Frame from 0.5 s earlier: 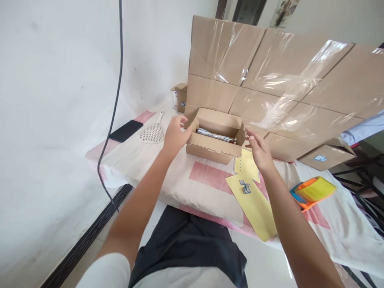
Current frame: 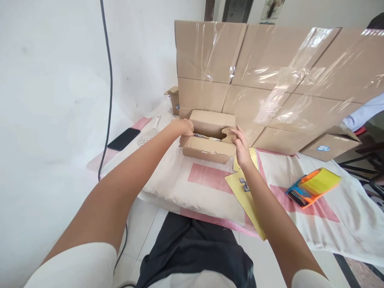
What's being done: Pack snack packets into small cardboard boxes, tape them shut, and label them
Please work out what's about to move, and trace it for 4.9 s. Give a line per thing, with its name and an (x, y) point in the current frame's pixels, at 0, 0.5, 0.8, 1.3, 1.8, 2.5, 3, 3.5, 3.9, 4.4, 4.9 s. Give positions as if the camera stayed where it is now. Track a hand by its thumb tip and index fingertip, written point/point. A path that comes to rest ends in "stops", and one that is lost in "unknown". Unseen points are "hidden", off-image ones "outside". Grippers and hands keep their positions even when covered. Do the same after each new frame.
small cardboard box: (208, 139) (209, 139) (208, 140) (210, 142) (210, 142) (208, 140) (230, 144) stops
orange and blue tape dispenser with yellow roll: (312, 188) (312, 188) (312, 188) (312, 188) (312, 188) (312, 188) (312, 188) (311, 187) (299, 168) (294, 166) (295, 168)
left hand: (194, 138)/(193, 132) (190, 124)/(196, 120) (194, 132)/(194, 114) (194, 112)/(197, 128) (192, 138)/(192, 122) (210, 147)/(207, 134) (258, 206)/(262, 189) (262, 195)/(265, 184) (288, 172)/(281, 185) (283, 175)/(278, 183) (284, 180)/(279, 185)
right hand: (233, 138)/(229, 131) (230, 140)/(230, 129) (230, 142)/(229, 135) (232, 137)/(228, 130) (233, 137)/(228, 130) (261, 133)/(258, 122) (368, 143)/(353, 140) (333, 187)/(317, 191) (316, 164)/(307, 175) (311, 163)/(301, 173) (318, 165)/(303, 173)

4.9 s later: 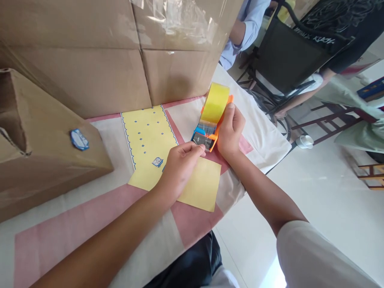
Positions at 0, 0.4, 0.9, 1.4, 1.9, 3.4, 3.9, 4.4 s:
orange and blue tape dispenser with yellow roll: (212, 117) (212, 119) (211, 120) (212, 118) (214, 117) (218, 116) (224, 113) (235, 114)
left hand: (205, 146)/(202, 158) (206, 149)/(202, 161) (206, 149)/(200, 163) (208, 152)/(202, 167) (212, 151)/(211, 165) (205, 152)/(202, 167) (208, 154)/(205, 169) (218, 162)/(209, 151)
right hand: (235, 102)/(222, 120) (236, 101)/(222, 120) (236, 101)/(224, 121) (239, 96)/(227, 119) (235, 96)/(226, 118) (240, 94)/(230, 118) (253, 95)/(236, 116) (268, 101)/(244, 120)

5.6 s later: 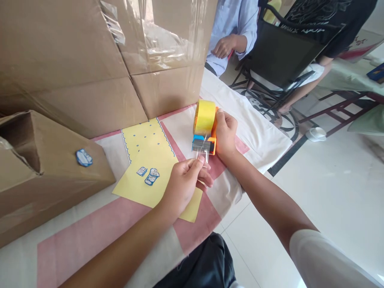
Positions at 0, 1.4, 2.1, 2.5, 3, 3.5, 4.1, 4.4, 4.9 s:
small cardboard box: (39, 172) (39, 172) (39, 172) (39, 172) (39, 172) (39, 172) (39, 172) (31, 177) outside
strip of clear tape: (202, 158) (208, 157) (187, 148) (155, 117) hidden hidden outside outside outside
left hand: (207, 156)/(209, 171) (207, 161)/(205, 176) (194, 147)/(204, 152) (150, 128)/(163, 152) unknown

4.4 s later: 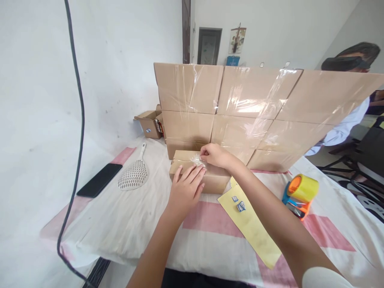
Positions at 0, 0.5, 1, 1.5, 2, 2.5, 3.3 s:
small blue and white label sticker: (235, 198) (235, 198) (235, 198) (237, 214) (236, 206) (237, 203) (227, 171)
left hand: (202, 182)/(207, 169) (201, 184)/(205, 171) (216, 199)/(219, 192) (244, 215)/(244, 219) (238, 203)/(232, 207) (239, 203)/(234, 209) (242, 218)/(236, 223)
right hand: (202, 156)/(201, 158) (224, 153)/(225, 149) (243, 191)/(240, 192) (246, 192)/(239, 193) (242, 200)/(244, 201) (242, 201)/(242, 202) (229, 170)/(229, 173)

